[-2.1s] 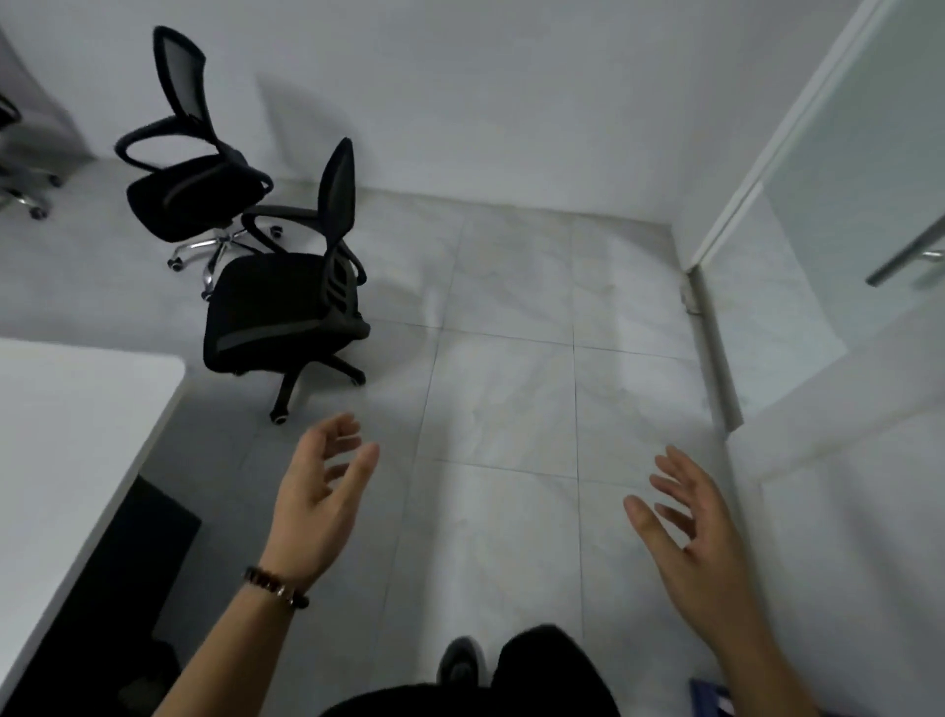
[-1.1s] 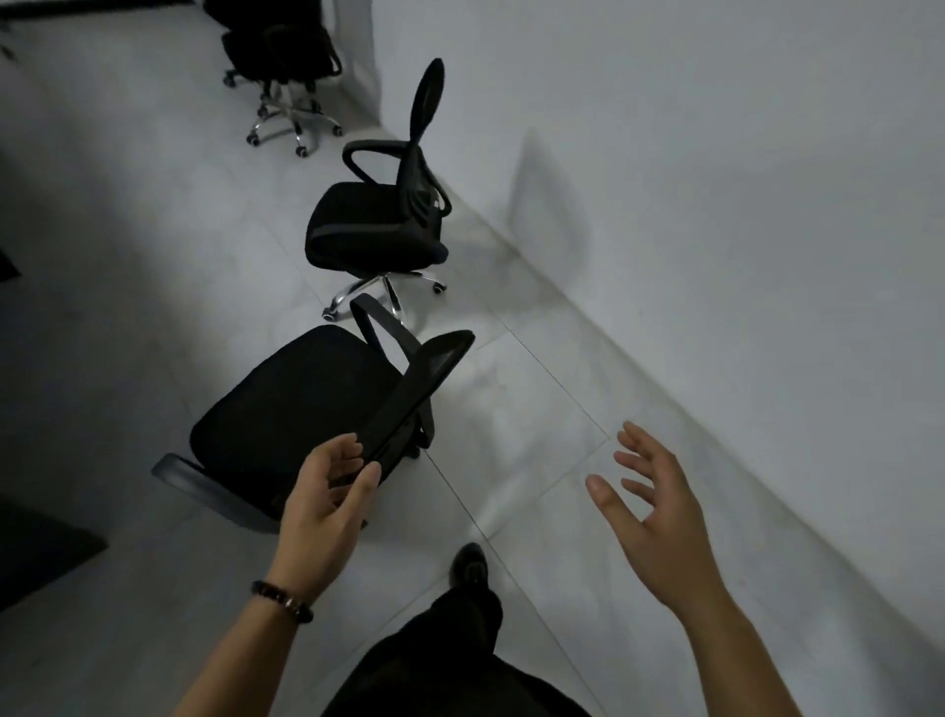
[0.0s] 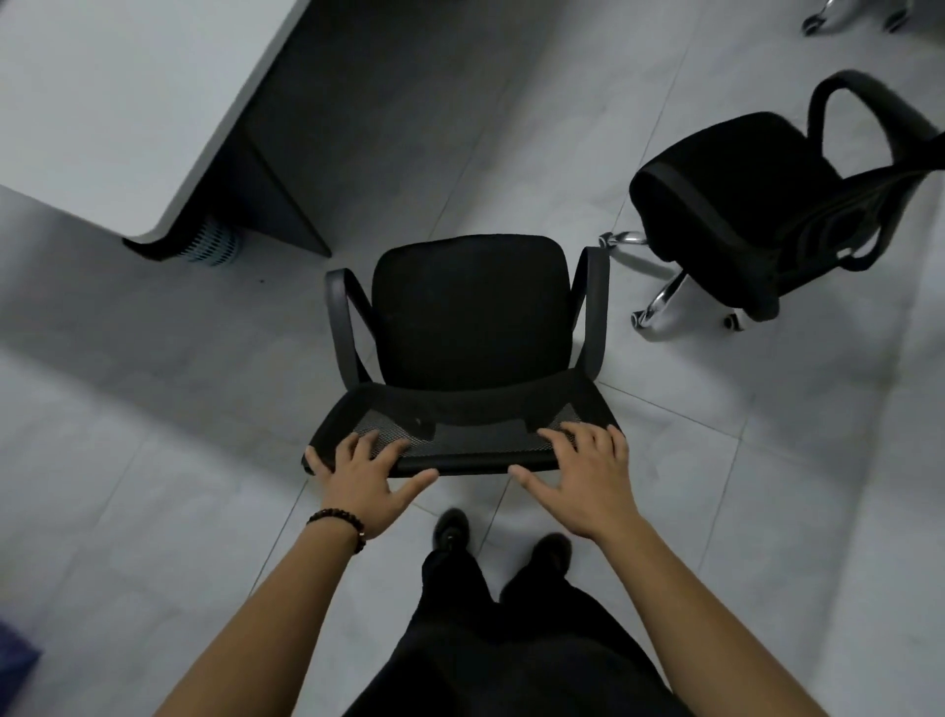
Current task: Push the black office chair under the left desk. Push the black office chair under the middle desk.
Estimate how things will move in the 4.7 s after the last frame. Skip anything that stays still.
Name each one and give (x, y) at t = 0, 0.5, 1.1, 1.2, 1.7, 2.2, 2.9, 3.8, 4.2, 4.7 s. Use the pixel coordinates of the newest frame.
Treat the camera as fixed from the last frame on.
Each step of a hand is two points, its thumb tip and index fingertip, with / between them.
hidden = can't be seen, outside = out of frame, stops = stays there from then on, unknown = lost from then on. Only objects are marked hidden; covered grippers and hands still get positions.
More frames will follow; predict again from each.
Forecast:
black mesh office chair with black base: (470, 355) (450, 287) (414, 222) (411, 217) (417, 167) (417, 141) (419, 126) (409, 126) stops
left hand: (431, 467)/(407, 441) (442, 331)/(416, 329) (398, 204)/(376, 218) (400, 194)/(366, 210) (465, 76)/(426, 131) (483, 28)/(453, 81) (475, 21)/(457, 64) outside outside outside
right hand: (519, 463)/(542, 428) (516, 310)/(538, 292) (463, 168)/(490, 171) (467, 152)/(493, 155) (506, 24)/(512, 38) outside outside outside outside outside

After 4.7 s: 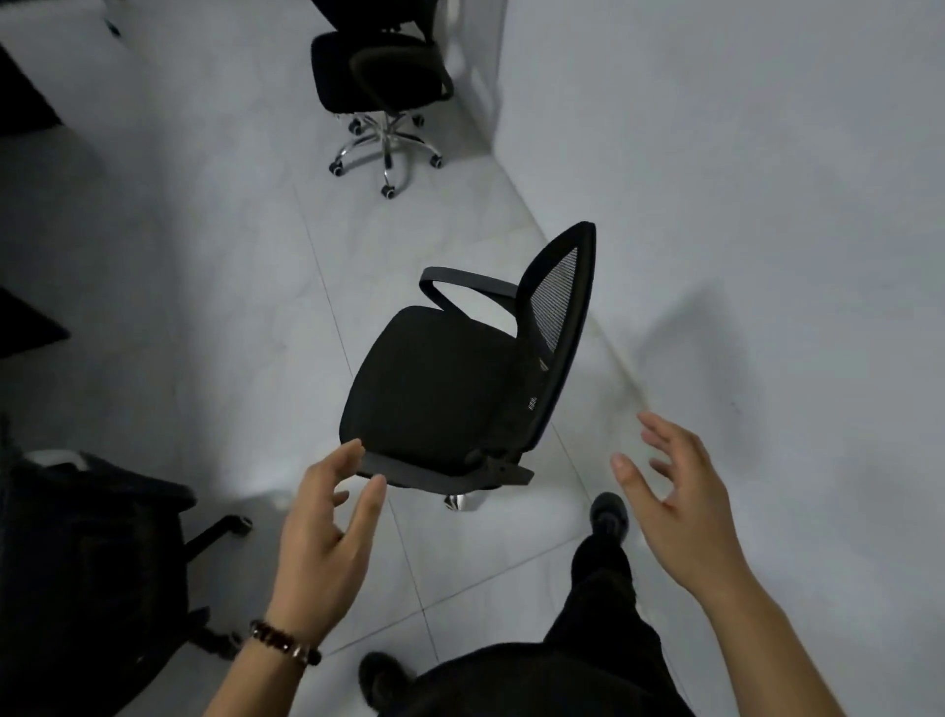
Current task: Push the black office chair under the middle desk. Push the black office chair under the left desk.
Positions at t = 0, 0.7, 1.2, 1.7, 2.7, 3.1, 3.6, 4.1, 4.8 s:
black mesh office chair with chrome base and white tag: (465, 384) (459, 384) (375, 338) (282, 314) (128, 247) (64, 270) (16, 299) outside (122, 148)
left hand: (378, 482)/(368, 443) (552, 334)/(542, 364) (409, 270)/(422, 311) (268, 220)/(288, 258) (41, 131)/(73, 174) outside outside outside outside
right hand: (620, 461)/(635, 415) (561, 290)/(550, 289) (430, 232)/(443, 239) (291, 189)/(313, 200) (78, 106)/(109, 117) outside/(25, 140) outside outside outside

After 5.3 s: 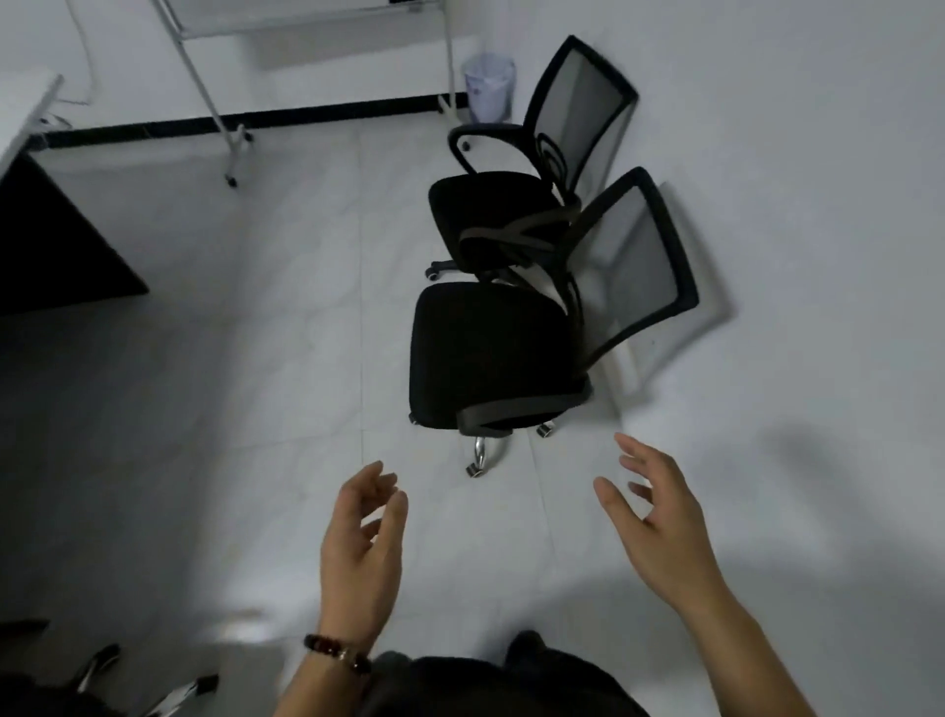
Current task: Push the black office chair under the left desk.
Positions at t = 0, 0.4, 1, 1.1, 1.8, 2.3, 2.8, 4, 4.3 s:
black mesh office chair with chrome base: (532, 340) (532, 340) (532, 340) (535, 337) (447, 392) (373, 420) (275, 422) (50, 470) (69, 472)
left hand: (398, 495)/(388, 466) (564, 335)/(559, 313) (612, 210)/(598, 203) (618, 235)/(603, 235) (549, 317)/(534, 330) (453, 369)/(439, 391) (307, 371)/(301, 390) outside outside
right hand: (601, 483)/(614, 435) (714, 331)/(725, 302) (669, 165)/(664, 156) (642, 178)/(635, 167) (535, 258)/(527, 264) (452, 311)/(445, 313) (312, 311)/(318, 313) outside/(21, 354) (2, 354)/(32, 355)

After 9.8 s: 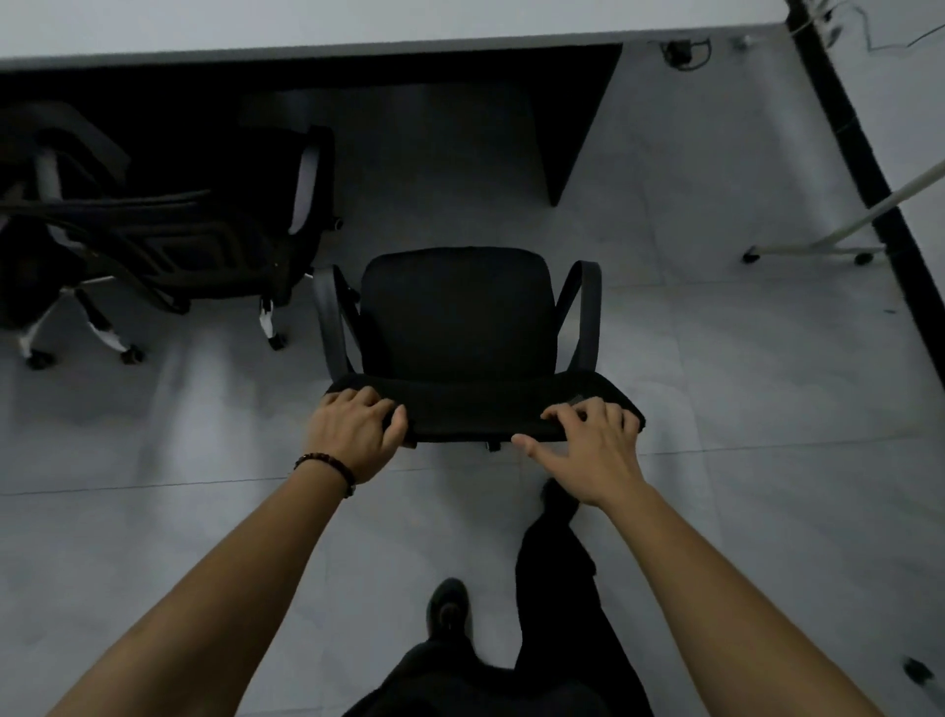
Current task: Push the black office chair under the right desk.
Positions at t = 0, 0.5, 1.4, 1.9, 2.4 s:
black mesh office chair with black base: (465, 352) (464, 250) (474, 214) (482, 206) (480, 204)
left hand: (400, 405)/(393, 416) (423, 236)/(420, 244) (434, 162)/(421, 176) (469, 160)/(452, 173) (466, 145)/(445, 168)
right hand: (524, 435)/(550, 415) (538, 223)/(551, 229) (523, 168)/(543, 178) (548, 156)/(570, 175) (545, 144)/(566, 159)

